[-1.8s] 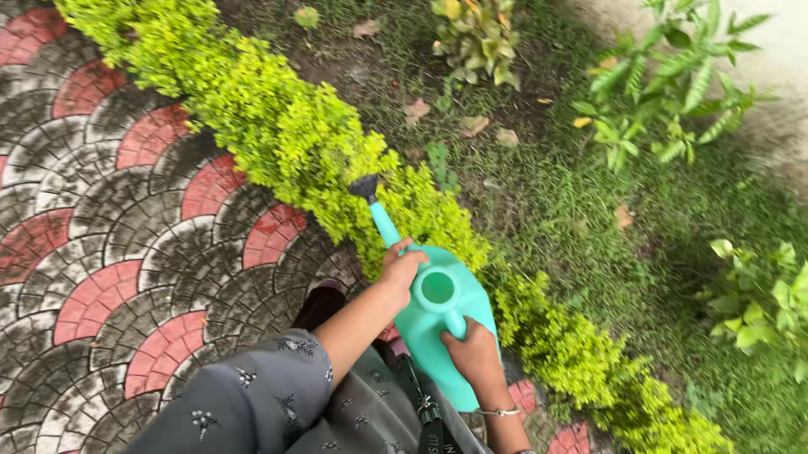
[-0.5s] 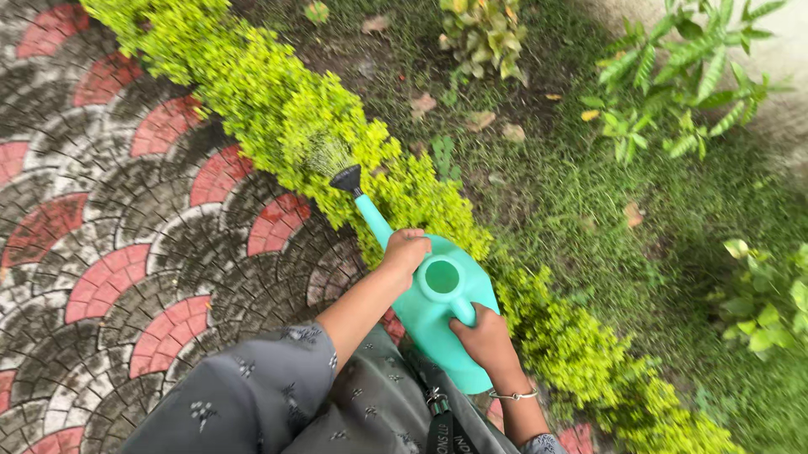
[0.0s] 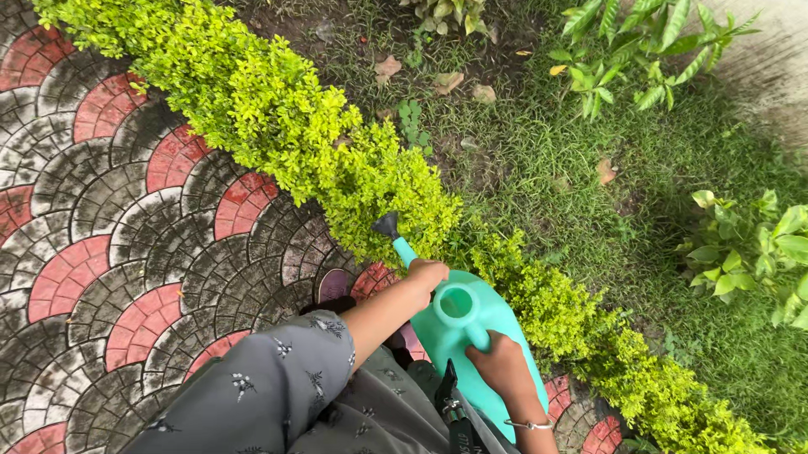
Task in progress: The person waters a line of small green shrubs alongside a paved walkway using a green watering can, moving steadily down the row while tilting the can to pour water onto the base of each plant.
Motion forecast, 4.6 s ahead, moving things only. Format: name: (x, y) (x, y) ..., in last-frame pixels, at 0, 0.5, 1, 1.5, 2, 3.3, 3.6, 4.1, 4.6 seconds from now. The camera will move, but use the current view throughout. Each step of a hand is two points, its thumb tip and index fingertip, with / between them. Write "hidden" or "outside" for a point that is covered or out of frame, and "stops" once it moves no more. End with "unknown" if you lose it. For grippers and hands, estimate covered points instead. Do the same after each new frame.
green plastic watering can: (461, 325) (419, 268) (491, 340) (464, 315) (478, 312) (513, 355) (574, 409) (538, 368) (501, 309)
left hand: (446, 273)/(440, 272) (398, 217)/(393, 202) (477, 284)/(474, 273) (446, 261)/(438, 255) (458, 260)/(451, 243) (491, 299)/(488, 287) (544, 350)/(543, 343) (511, 311)/(510, 302) (482, 254)/(481, 239)
right hand: (469, 350)/(482, 344) (429, 293)/(439, 287) (498, 368)/(509, 360) (475, 344)/(486, 333) (491, 342)/(496, 326) (534, 390)/(535, 373) (592, 444)/(596, 431) (550, 400)/(556, 387) (511, 339)/(518, 324)

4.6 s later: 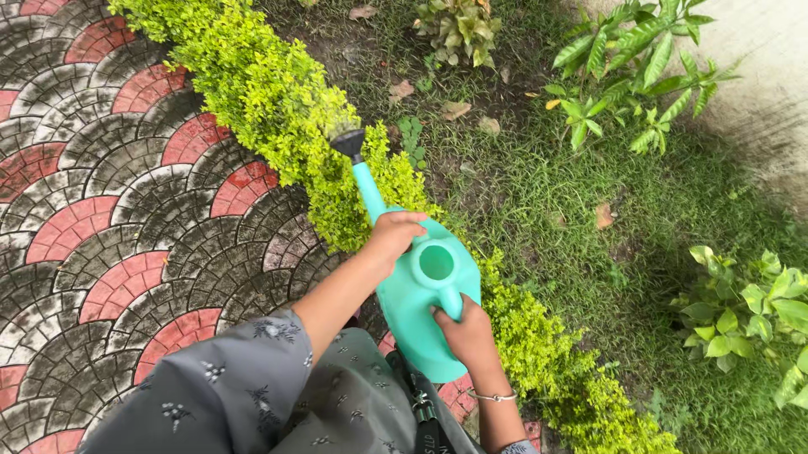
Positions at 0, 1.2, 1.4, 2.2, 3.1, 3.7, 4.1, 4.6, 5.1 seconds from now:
green plastic watering can: (432, 284) (443, 296) (473, 322) (462, 318) (505, 373) (437, 287) (484, 340) (522, 400) (487, 328)
left hand: (423, 230)/(426, 218) (426, 246)/(427, 224) (460, 268)/(464, 250) (446, 266)/(448, 251) (489, 321)/(493, 309) (419, 237)/(420, 220) (468, 287)/(469, 268) (509, 343)/(510, 327) (470, 280)/(469, 259)
right hand: (432, 309)/(445, 300) (454, 321)/(464, 313) (480, 349)/(491, 341) (468, 347)/(477, 349) (512, 409)/(522, 400) (453, 318)/(459, 310) (498, 377)/(507, 368) (537, 440)/(546, 431) (498, 365)/(506, 355)

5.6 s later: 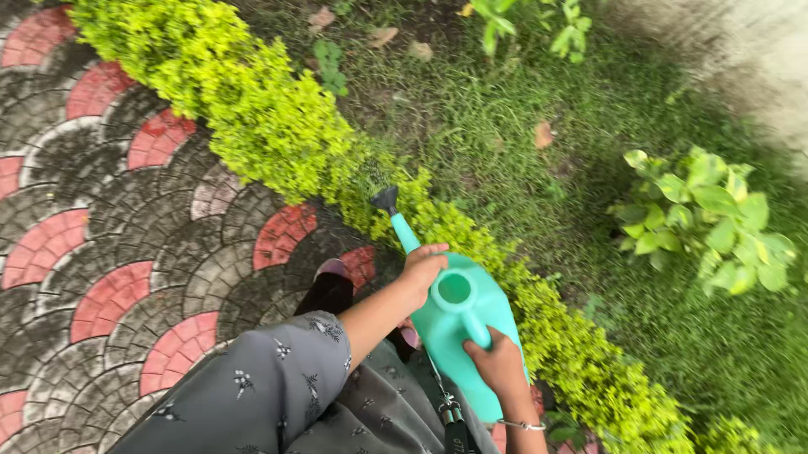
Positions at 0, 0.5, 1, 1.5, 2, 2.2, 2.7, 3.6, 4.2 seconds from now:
green plastic watering can: (460, 313) (472, 326) (438, 267) (496, 334) (466, 299) (496, 322) (594, 439) (549, 373) (581, 426)
left hand: (445, 261)/(447, 246) (452, 277)/(453, 263) (414, 219)/(412, 197) (477, 281)/(478, 273) (442, 249)/(441, 230) (476, 271)/(473, 249) (575, 380)/(576, 363) (524, 319)/(523, 299) (556, 364)/(557, 353)
right hand: (466, 343)/(477, 333) (482, 359)/(491, 349) (452, 299)/(461, 292) (507, 367)/(517, 358) (480, 332)/(489, 318) (514, 357)/(519, 343) outside (568, 413)/(572, 402) outside/(605, 453)

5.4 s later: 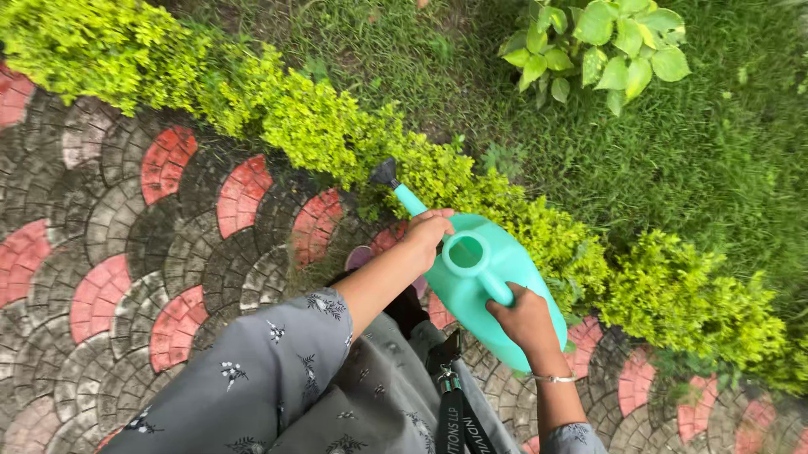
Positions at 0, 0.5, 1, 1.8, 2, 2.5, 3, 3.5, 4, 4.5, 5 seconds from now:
green plastic watering can: (476, 275) (419, 226) (525, 296) (529, 270) (550, 293) (552, 315) (533, 283) (654, 358) (630, 346) (616, 316) (657, 369)
left hand: (448, 228)/(451, 214) (394, 178)/(384, 157) (501, 247)/(491, 230) (497, 224)/(488, 203) (523, 240)/(518, 222) (519, 259)/(519, 243) (501, 227)/(495, 214) (620, 299)/(616, 290) (594, 288)/(590, 275) (586, 267)/(578, 253) (624, 313)/(621, 300)
right hand: (488, 304)/(499, 288) (436, 258)/(445, 242) (540, 326)/(547, 311) (551, 297)/(556, 288) (573, 325)/(576, 314) (572, 343)/(578, 330) (558, 315)/(564, 307) (680, 393)/(683, 384) (658, 379)/(660, 368) (642, 351)/(642, 337) (683, 403)/(688, 396)

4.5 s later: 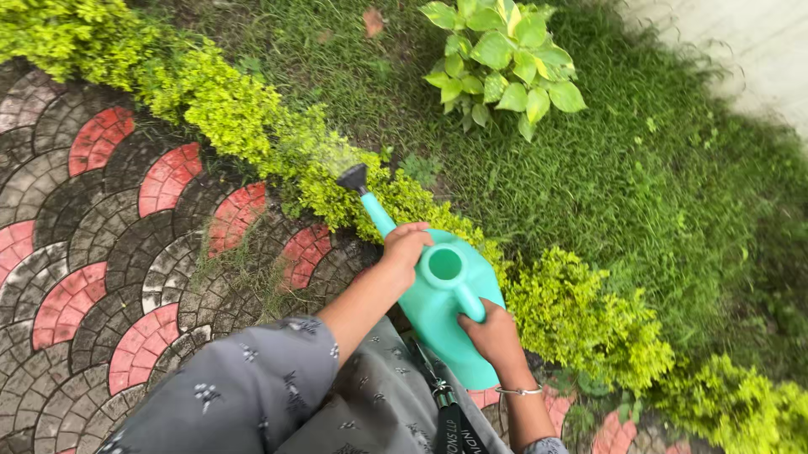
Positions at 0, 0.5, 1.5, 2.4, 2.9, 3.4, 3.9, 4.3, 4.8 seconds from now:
green plastic watering can: (448, 288) (492, 351) (596, 417) (536, 352) (585, 423) (550, 391) (657, 452) outside (641, 410)
left hand: (430, 240)/(427, 228) (476, 298)/(477, 287) (568, 358)/(567, 346) (514, 303)/(509, 282) (565, 366)/(567, 352) (525, 336)/(522, 320) (620, 389)/(615, 370) (656, 418)/(649, 399) (608, 356)/(599, 337)
right hand: (460, 318)/(468, 308) (500, 379)/(511, 376) (614, 451)/(621, 444) (558, 385)/(561, 372) outside/(618, 450) (578, 429)/(580, 415) outside outside (676, 449)/(674, 437)

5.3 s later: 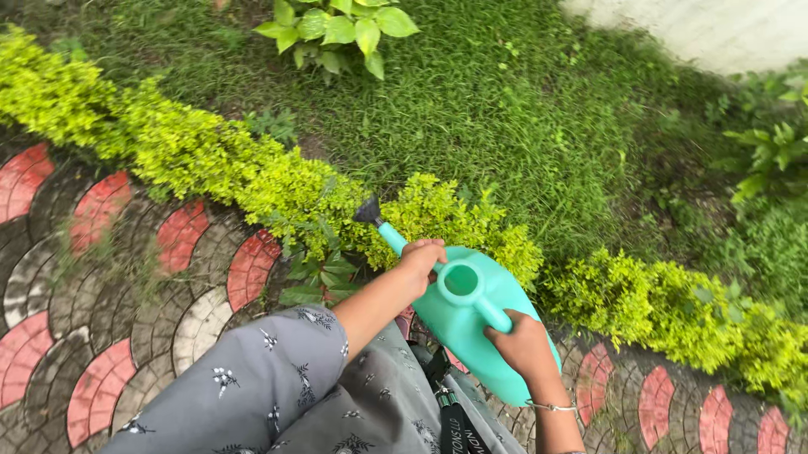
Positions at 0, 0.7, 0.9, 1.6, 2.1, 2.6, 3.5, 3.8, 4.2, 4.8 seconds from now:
green plastic watering can: (470, 304) (417, 283) (457, 297) (575, 350) (552, 321) (670, 392) (673, 372) (706, 397) (687, 408) (714, 382)
left hand: (445, 259)/(442, 244) (389, 242)/(383, 227) (430, 253)/(424, 240) (536, 305)/(531, 294) (520, 280)/(503, 259) (628, 340)/(621, 326) (634, 327)/(621, 310) (671, 341)/(659, 324) (641, 351)/(633, 337) (672, 330)/(658, 314)
right hand: (487, 330)/(497, 320) (443, 310)/(450, 299) (482, 323)/(490, 313) (599, 374)/(605, 367) (577, 345)/(580, 334) (699, 419)/(702, 411) (707, 399)/(705, 389) (736, 427)/(734, 416) (721, 436)/(721, 426) (746, 408)/(744, 398)

